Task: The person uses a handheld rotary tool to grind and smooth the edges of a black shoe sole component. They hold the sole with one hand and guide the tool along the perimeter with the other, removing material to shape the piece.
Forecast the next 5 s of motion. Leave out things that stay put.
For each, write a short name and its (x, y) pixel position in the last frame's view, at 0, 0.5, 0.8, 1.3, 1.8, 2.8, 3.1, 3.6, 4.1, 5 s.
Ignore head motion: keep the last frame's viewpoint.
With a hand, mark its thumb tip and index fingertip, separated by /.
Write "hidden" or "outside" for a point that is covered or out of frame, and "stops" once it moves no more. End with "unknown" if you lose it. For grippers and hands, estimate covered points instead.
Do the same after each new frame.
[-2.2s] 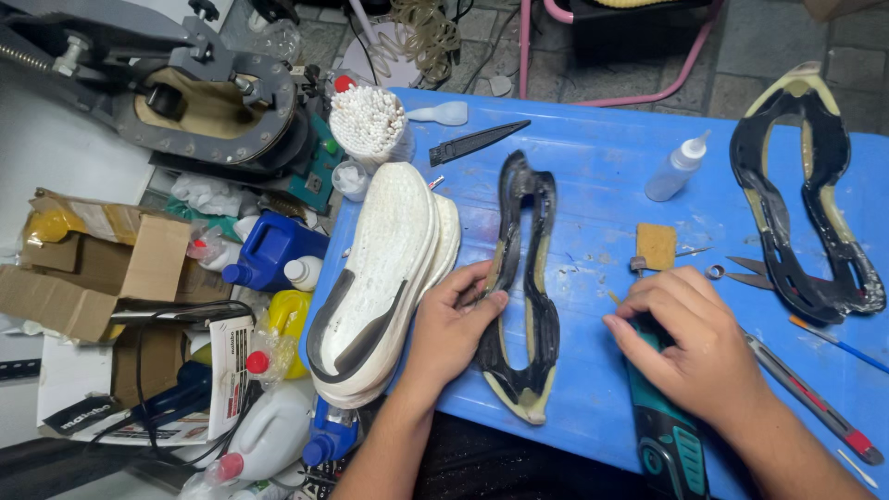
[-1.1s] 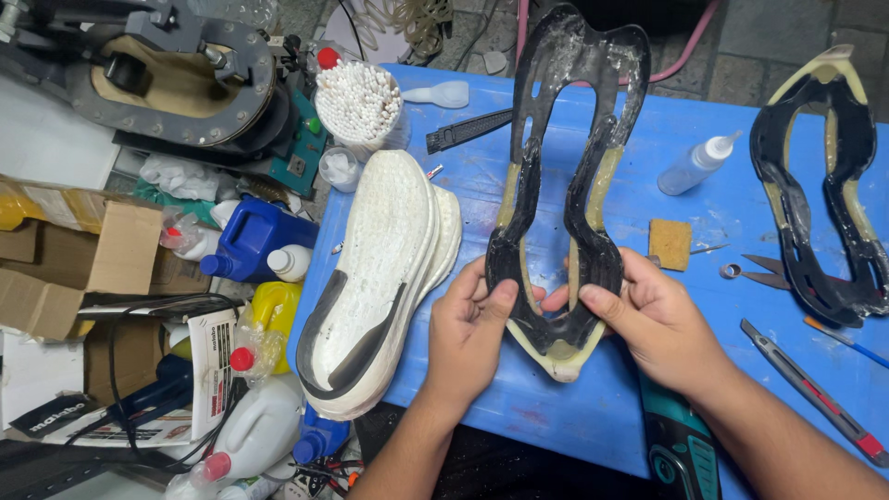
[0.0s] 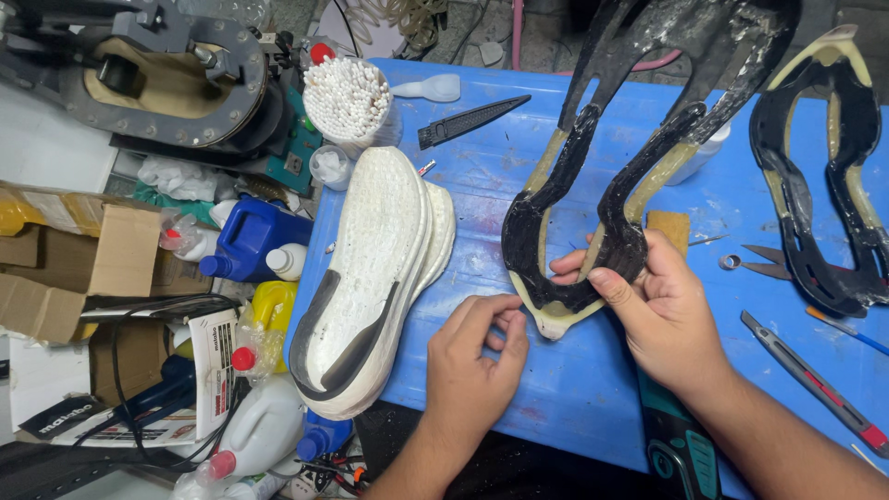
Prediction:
black and tan shoe outsole: (618, 153) (623, 155) (622, 158) (626, 152) (563, 233) (558, 98) (550, 102) (561, 113) stops
black and tan shoe outsole: (822, 178) (822, 178) (822, 178) (822, 178) (822, 178) (822, 178) (816, 161) outside (604, 377) (541, 314)
teal Makita rotary tool: (672, 410) (672, 410) (672, 410) (672, 410) (672, 410) (672, 410) (672, 410) (672, 410) (672, 410) (696, 370)
left hand: (523, 318)/(518, 298) (535, 325)/(536, 315) (531, 323)/(529, 321) (523, 320)/(524, 322) (488, 372)/(467, 347) (439, 111)/(446, 102) (438, 135)/(439, 125) (448, 297)/(405, 312) (555, 391)/(552, 342) (515, 353)/(498, 315)
right hand: (600, 273)/(594, 247) (605, 270)/(600, 242) (600, 274)/(595, 245) (599, 275)/(597, 241) (604, 314)/(577, 294) (783, 218)/(870, 164) (772, 224)/(856, 150) outside (642, 397)/(572, 354) (670, 392)/(673, 318)

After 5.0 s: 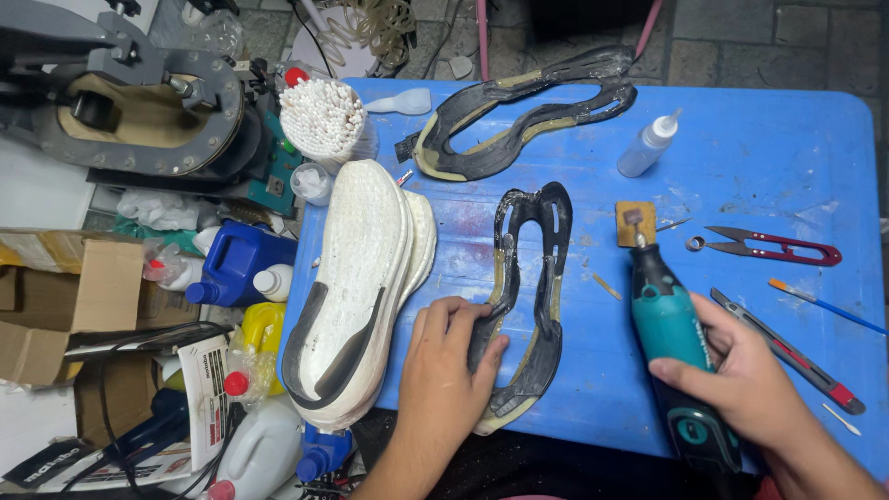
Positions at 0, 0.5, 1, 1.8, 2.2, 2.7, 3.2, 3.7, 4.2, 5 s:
black and tan shoe outsole: (525, 306) (532, 284) (528, 285) (529, 278) (529, 284) (563, 266) (576, 262) (540, 345) (540, 339) (544, 339)
teal Makita rotary tool: (675, 347) (618, 298) (631, 291) (654, 294) (696, 300) (759, 316) (748, 313) (655, 315) (635, 316) (631, 309)
left hand: (503, 345)/(484, 310) (520, 329)/(507, 314) (656, 421)/(613, 417) (546, 396)/(567, 360) (570, 328)/(589, 321) (641, 271)/(637, 239) (565, 212)/(559, 181) (527, 316)/(497, 266) (529, 353)/(494, 296) (530, 337)/(518, 312)
right hand: (654, 370)/(650, 302) (612, 308)/(587, 246) (628, 292)/(616, 244) (651, 305)/(636, 242) (702, 320)/(674, 232) (783, 362)/(731, 242) (763, 355)/(726, 233) (628, 342)/(611, 257) (613, 344)/(592, 262) (614, 342)/(592, 259)

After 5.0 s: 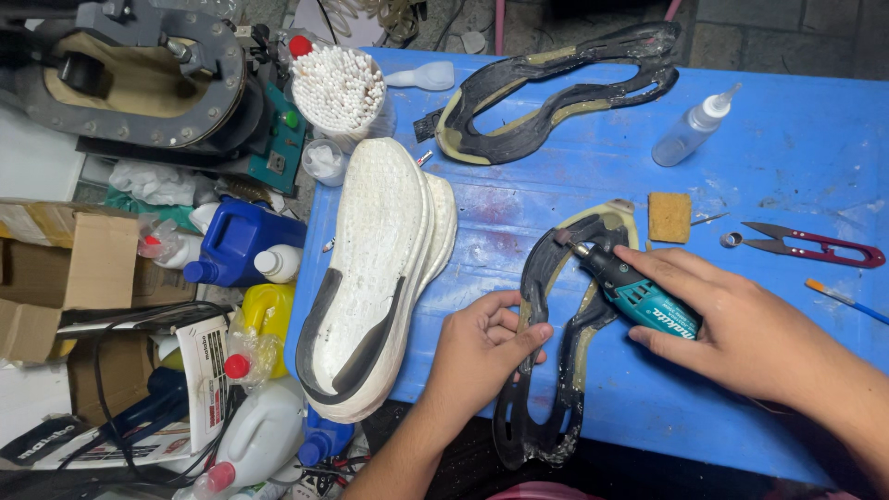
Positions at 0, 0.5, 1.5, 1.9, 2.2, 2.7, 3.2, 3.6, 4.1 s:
teal Makita rotary tool: (658, 306) (650, 309) (641, 320) (635, 328) (640, 324) (648, 314) (640, 317) (649, 309) (639, 326)
left hand: (547, 330)/(533, 301) (548, 333)/(535, 305) (550, 334)/(537, 319) stops
right hand: (637, 340)/(619, 249) (627, 337)/(610, 247) (618, 350)/(599, 260) (623, 359)/(594, 266) (624, 353)/(592, 263) (633, 348)/(602, 254) (628, 350)/(594, 258) (638, 344)/(608, 252) (639, 362)/(597, 271)

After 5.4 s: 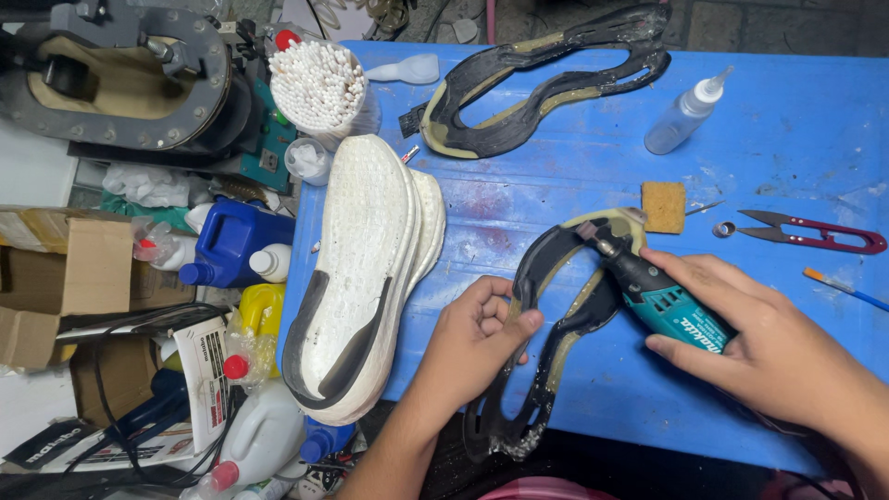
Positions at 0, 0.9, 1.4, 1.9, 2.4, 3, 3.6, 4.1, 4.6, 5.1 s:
black and tan shoe outsole: (542, 331) (547, 325) (568, 307) (563, 299) (562, 303) stops
teal Makita rotary tool: (681, 319) (720, 330) (713, 331) (707, 336) (681, 332) (657, 319) (658, 334) (656, 341) (655, 341) (650, 361)
left hand: (540, 314)/(530, 301) (535, 248)/(518, 240) (539, 282)/(542, 226) (533, 259)/(528, 226) (523, 251)/(530, 252) (529, 254)/(540, 258) (527, 255)/(537, 259) (528, 253)/(533, 254) (537, 258)/(536, 264) (535, 257)/(534, 261)
right hand: (654, 352)/(643, 254) (731, 346)/(677, 256) (718, 349)/(671, 260) (705, 356)/(663, 265) (667, 370)/(626, 280) (651, 353)/(596, 273) (658, 367)/(592, 290) (658, 369)/(589, 297) (657, 368)/(591, 295) (658, 389)/(585, 315)

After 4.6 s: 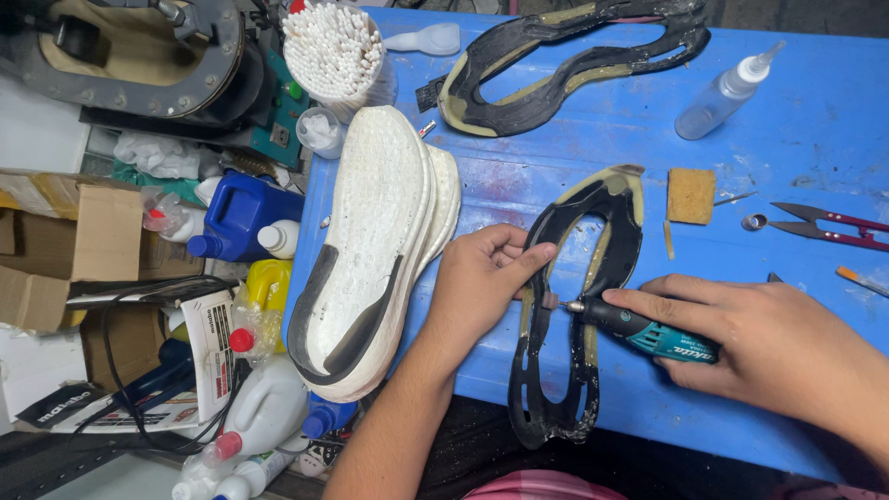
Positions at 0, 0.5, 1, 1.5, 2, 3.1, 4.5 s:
teal Makita rotary tool: (670, 340) (663, 360) (663, 347) (656, 361) (653, 379) stops
right hand: (670, 368)/(604, 289) (670, 390)/(596, 309) (664, 378)/(599, 296) (661, 394)/(593, 311) (669, 410)/(595, 331) stops

